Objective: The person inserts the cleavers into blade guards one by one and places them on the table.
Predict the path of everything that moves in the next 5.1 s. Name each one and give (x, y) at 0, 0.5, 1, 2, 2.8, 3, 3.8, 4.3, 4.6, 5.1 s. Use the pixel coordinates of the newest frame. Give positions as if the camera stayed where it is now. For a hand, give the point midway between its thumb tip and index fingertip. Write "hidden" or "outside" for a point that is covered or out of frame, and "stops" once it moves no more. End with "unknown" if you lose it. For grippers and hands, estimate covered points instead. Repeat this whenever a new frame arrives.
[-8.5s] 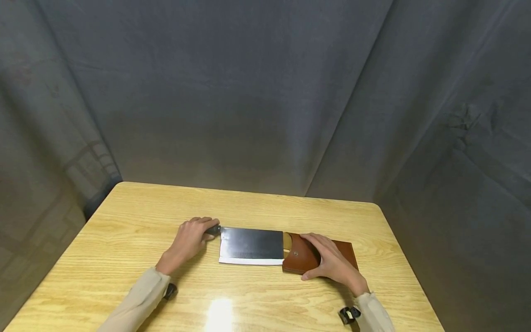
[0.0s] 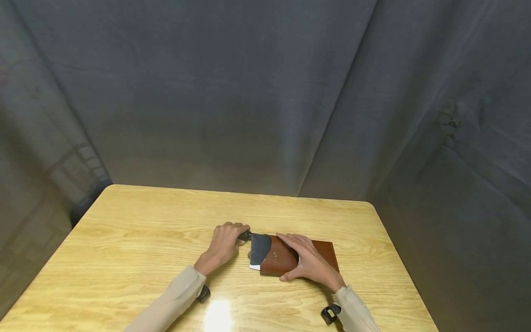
steel cleaver with black handle: (261, 247) (261, 246) (255, 247) (250, 245) (247, 246) (245, 246) (247, 244) (248, 240) stops
brown leather blade guard: (299, 257) (298, 257) (292, 258) (285, 258) (284, 258) (283, 257) (279, 254) stops
left hand: (248, 238) (249, 238) (244, 238) (238, 235) (235, 238) (234, 238) (238, 238) (243, 236) stops
right hand: (281, 259) (278, 259) (280, 260) (274, 258) (300, 244) (308, 238) stops

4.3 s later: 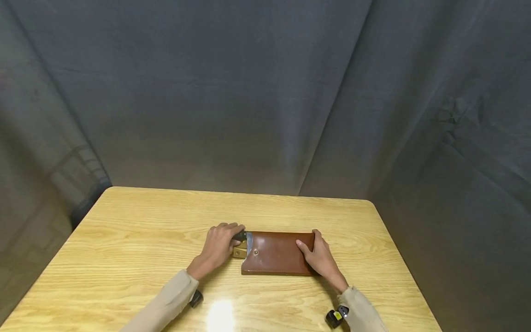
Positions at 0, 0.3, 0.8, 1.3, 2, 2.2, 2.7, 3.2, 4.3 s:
steel cleaver with black handle: (249, 240) (250, 238) (248, 237) (247, 237) (246, 236) (246, 236) (244, 235) (243, 234) (239, 231)
left hand: (243, 236) (245, 235) (246, 236) (246, 236) (246, 236) (244, 235) (238, 234) (230, 233) (244, 250)

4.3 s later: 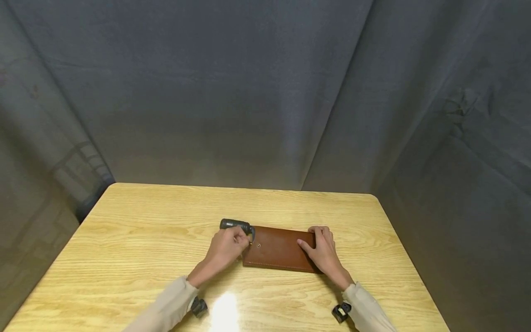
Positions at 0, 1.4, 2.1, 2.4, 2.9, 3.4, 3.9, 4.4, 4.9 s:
left hand: (249, 245) (260, 247) stops

